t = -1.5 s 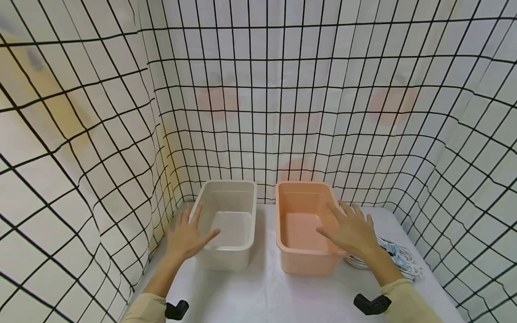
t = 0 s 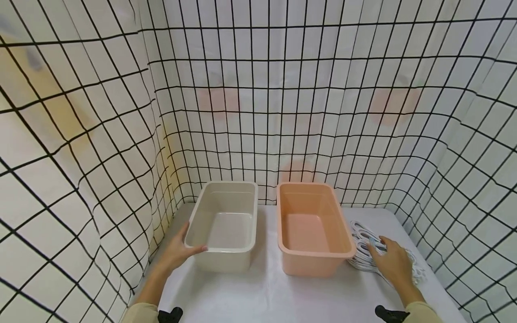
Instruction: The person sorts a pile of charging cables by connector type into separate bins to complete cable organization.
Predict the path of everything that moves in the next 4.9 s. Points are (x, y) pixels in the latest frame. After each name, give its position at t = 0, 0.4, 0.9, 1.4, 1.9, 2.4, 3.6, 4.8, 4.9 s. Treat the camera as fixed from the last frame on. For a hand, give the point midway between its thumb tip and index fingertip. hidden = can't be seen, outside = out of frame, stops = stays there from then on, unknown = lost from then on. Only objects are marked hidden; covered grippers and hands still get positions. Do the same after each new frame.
light blue coiled cable: (378, 249) (378, 249) (374, 253) (380, 250) (378, 230) (356, 208) (282, 193) (239, 216) (239, 216)
right hand: (377, 240) (377, 252) (378, 255) (385, 249) (382, 230) (360, 209) (286, 196) (253, 190) (255, 193)

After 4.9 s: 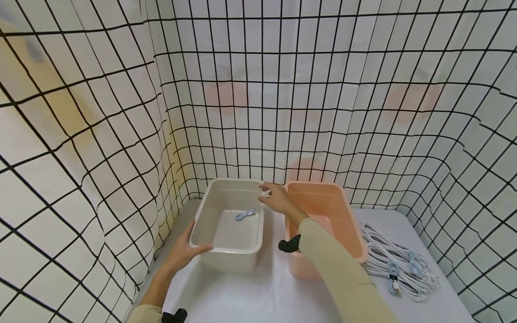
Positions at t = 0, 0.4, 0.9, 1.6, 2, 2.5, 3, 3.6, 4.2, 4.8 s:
right hand: (262, 192) (267, 196) (280, 200) (307, 204) (321, 208) (330, 213) (351, 216) (373, 228) (386, 244) (394, 264)

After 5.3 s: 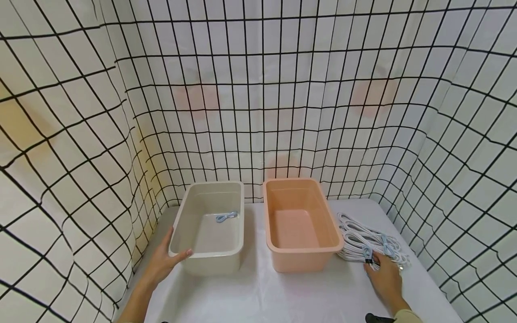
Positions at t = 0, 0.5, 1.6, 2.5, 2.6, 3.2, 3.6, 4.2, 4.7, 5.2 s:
light blue coiled cable with black strap: (369, 260) (370, 259) (371, 244) (353, 214) (350, 213) (328, 206) (317, 204) (293, 196) (271, 194) (246, 193)
right hand: (373, 258) (374, 258) (373, 243) (355, 213) (352, 211) (331, 205) (319, 203) (294, 196) (279, 198) (249, 193)

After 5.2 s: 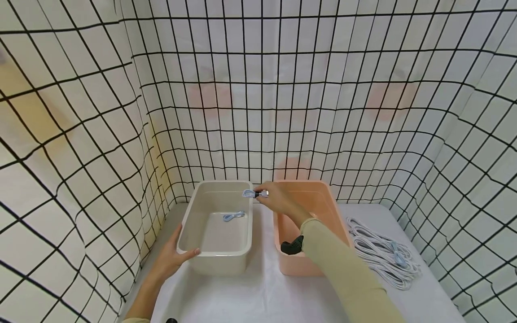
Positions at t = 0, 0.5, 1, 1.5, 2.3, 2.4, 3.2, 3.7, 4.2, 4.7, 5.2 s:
light blue coiled cable with black strap: (256, 194) (240, 191) (235, 223) stops
right hand: (258, 194) (243, 192) (234, 180) (239, 182) (259, 187) (261, 188) (270, 191) (277, 191) (284, 190) (293, 192) (301, 195)

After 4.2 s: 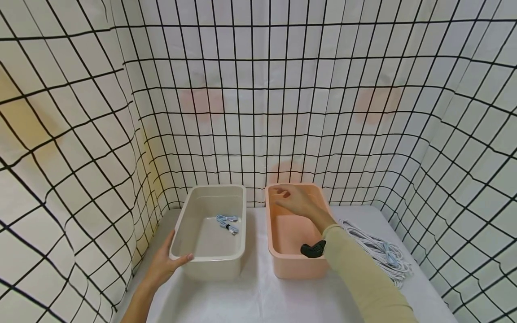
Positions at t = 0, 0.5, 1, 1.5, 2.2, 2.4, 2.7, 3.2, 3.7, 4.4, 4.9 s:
right hand: (276, 193) (285, 195) (293, 197) (302, 199) (315, 202) (320, 204) (327, 206) (341, 209) (355, 214) (379, 230) (390, 245)

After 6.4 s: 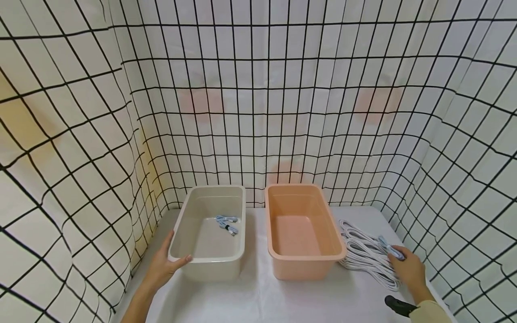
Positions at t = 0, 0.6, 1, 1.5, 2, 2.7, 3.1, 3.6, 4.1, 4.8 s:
light blue coiled cable: (391, 249) (386, 232) (372, 220) (349, 210) (326, 204) (286, 201) (265, 198) (244, 197) (227, 221) (227, 221)
right hand: (395, 249) (388, 234) (373, 221) (353, 212) (329, 206) (291, 204) (270, 201) (249, 199) (244, 188) (250, 190)

